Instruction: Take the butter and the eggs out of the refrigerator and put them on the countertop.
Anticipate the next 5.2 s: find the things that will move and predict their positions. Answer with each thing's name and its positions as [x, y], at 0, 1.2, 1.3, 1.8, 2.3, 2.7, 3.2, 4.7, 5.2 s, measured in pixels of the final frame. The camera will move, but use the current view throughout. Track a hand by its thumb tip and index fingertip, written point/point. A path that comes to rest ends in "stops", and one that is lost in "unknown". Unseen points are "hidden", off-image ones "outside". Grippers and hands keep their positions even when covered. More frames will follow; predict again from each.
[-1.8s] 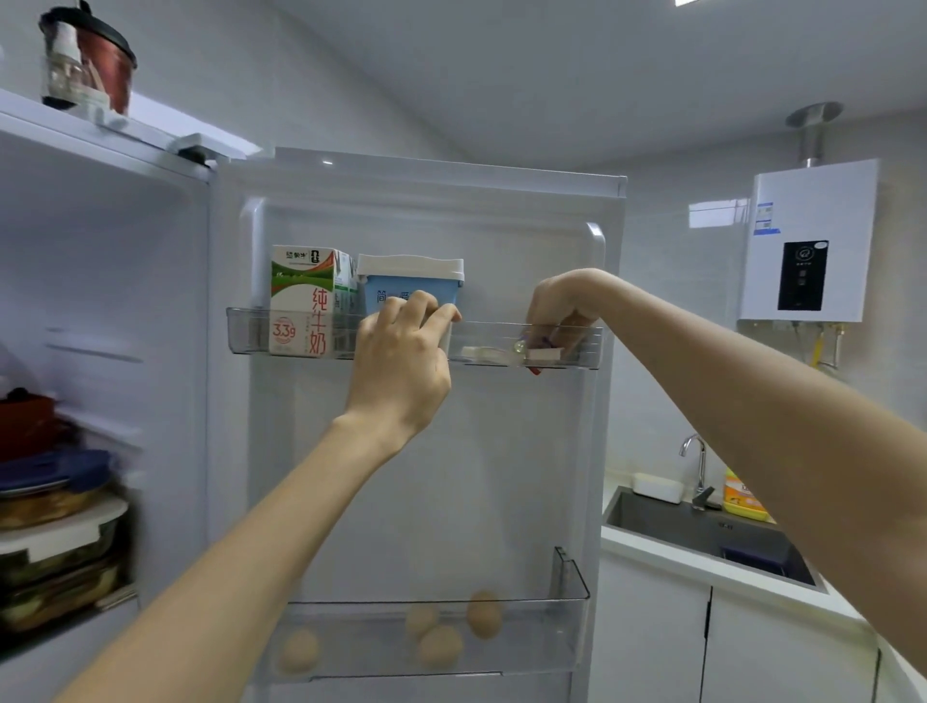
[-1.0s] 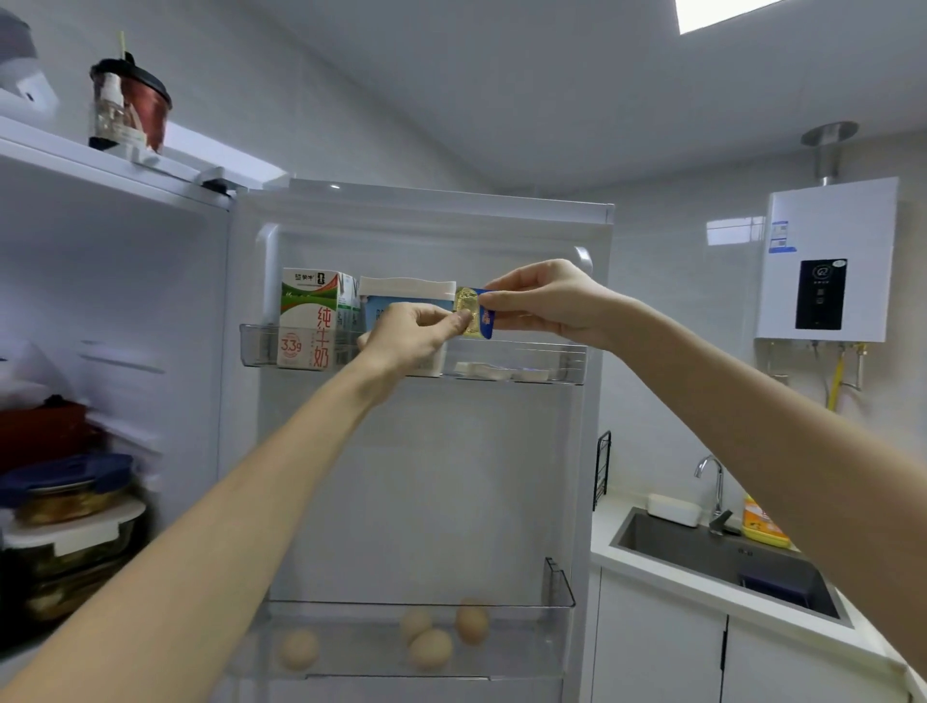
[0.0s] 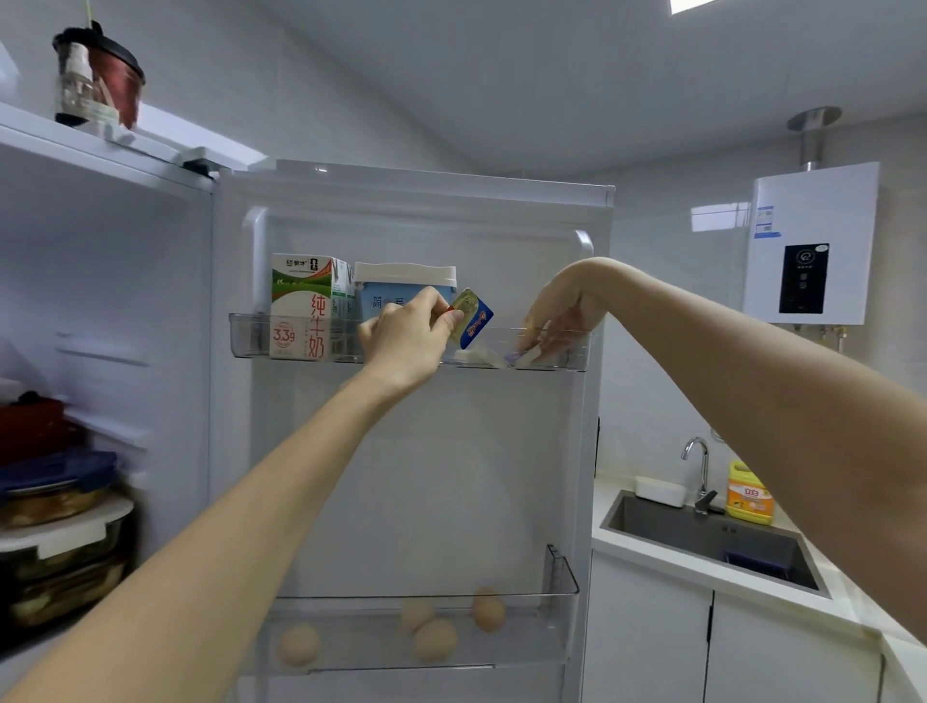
blue and gold butter packet: [471, 317] [463, 321] [464, 320] [471, 284] [663, 275] outside outside hidden hidden
blue and gold butter packet: [490, 359] [473, 354] [476, 352] [497, 303] [686, 274] outside outside hidden hidden
blue and gold butter packet: [529, 355] [519, 347] [521, 347] [534, 303] [766, 293] outside hidden hidden hidden
left hand: [454, 298]/[445, 311] [448, 301]/[443, 317] [448, 301]/[443, 317] [462, 270]/[460, 288] [646, 261]/[639, 285] outside outside unknown
right hand: [523, 356]/[523, 357] [483, 350]/[486, 359] [487, 349]/[491, 357] [496, 291]/[512, 294] [711, 270]/[708, 273] outside outside unknown

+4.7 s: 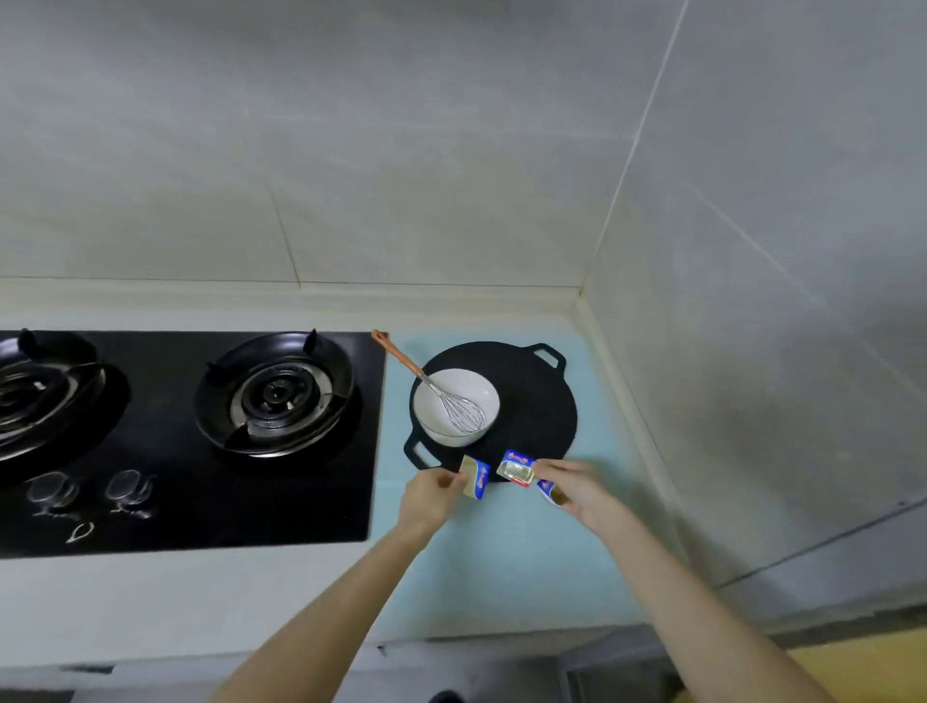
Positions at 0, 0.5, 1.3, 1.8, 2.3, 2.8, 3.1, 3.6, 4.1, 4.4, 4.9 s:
blue and gold butter packet: [474, 477] [485, 491] stops
blue and gold butter packet: [517, 467] [527, 492] stops
blue and gold butter packet: [550, 491] [545, 458] [534, 476] [527, 488] stops
left hand: [464, 474]/[466, 492] [469, 475]/[472, 481] [316, 454]/[328, 443] outside unknown
right hand: [531, 473]/[530, 469] [527, 460]/[526, 450] [417, 417]/[407, 405] outside unknown

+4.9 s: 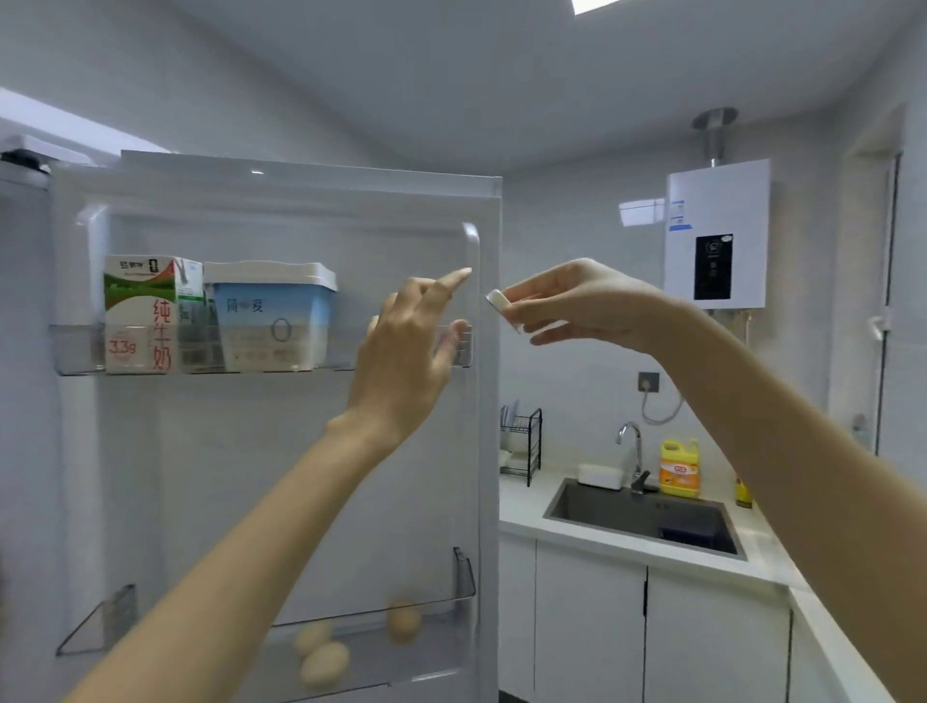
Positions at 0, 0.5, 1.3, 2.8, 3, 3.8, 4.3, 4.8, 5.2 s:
blue and gold butter packet: [503, 306] [788, 512] outside hidden hidden hidden hidden hidden hidden
left hand: [461, 325]/[465, 267] [780, 507]/[773, 482] outside unknown
right hand: [507, 317]/[498, 310] [803, 509]/[783, 508] outside unknown

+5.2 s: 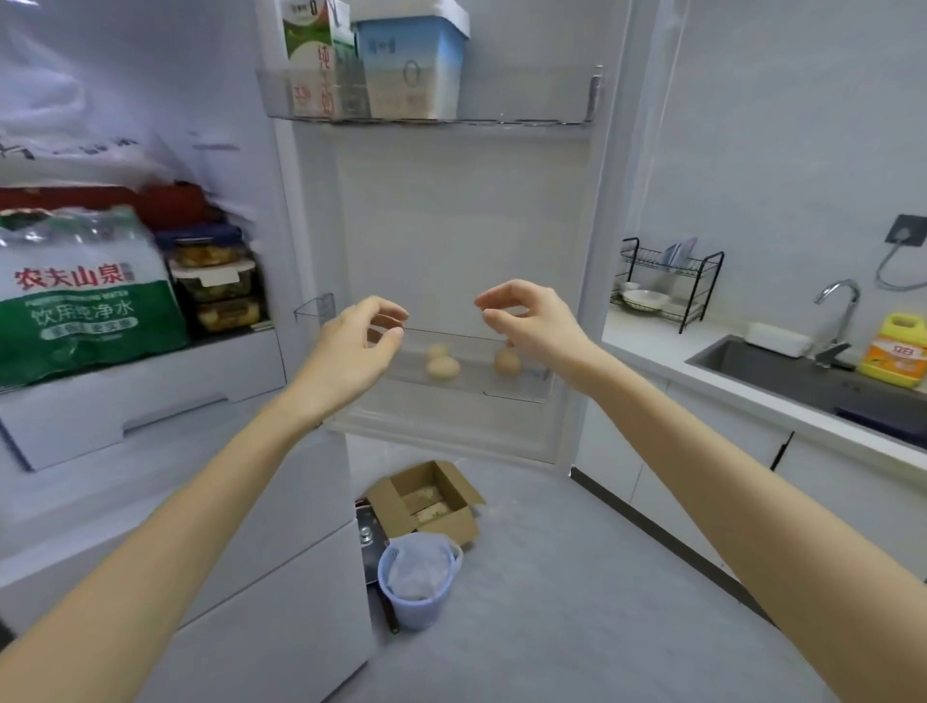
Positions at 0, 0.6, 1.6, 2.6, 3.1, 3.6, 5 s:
pale egg: hidden hidden [351, 355] [551, 334] outside hidden hidden
pale egg: [437, 352] [435, 349] [409, 332] [626, 362] outside hidden hidden
left hand: [398, 326]/[409, 317] [359, 312]/[370, 325] [359, 361]/[356, 363] [570, 342]/[557, 326] outside unknown
right hand: [486, 310]/[475, 304] [425, 354]/[422, 348] [399, 331]/[403, 332] [604, 373]/[625, 347] outside unknown

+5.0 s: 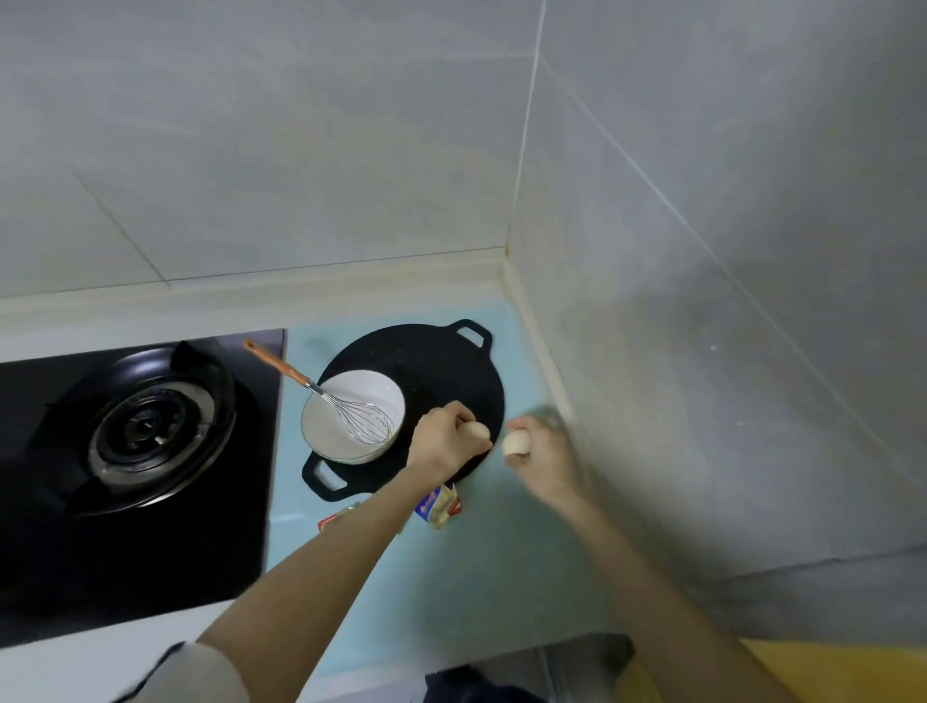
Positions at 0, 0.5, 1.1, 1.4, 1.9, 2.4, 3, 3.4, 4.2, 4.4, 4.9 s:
left hand: [491, 441]/[475, 424] [484, 439]/[470, 414] [435, 419]/[433, 388] [284, 470]/[291, 435] unknown
right hand: [512, 454]/[508, 427] [508, 452]/[505, 423] [480, 406]/[479, 375] [358, 450]/[344, 419] outside unknown

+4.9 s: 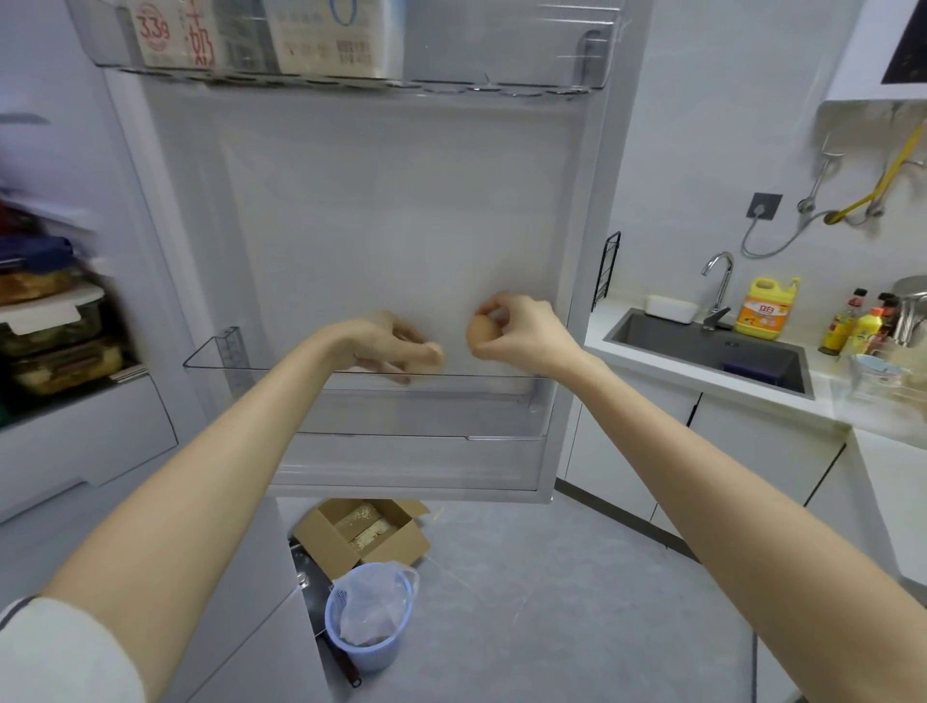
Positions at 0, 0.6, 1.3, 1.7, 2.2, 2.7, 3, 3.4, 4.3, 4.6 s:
pale egg: [427, 358] [637, 379] outside hidden hidden hidden hidden hidden hidden hidden
brown egg: [484, 335] [741, 387] outside hidden hidden hidden hidden hidden hidden hidden
left hand: [444, 353]/[434, 359] [649, 385]/[627, 364] outside outside unknown
right hand: [481, 338]/[477, 327] [707, 403]/[720, 356] outside unknown

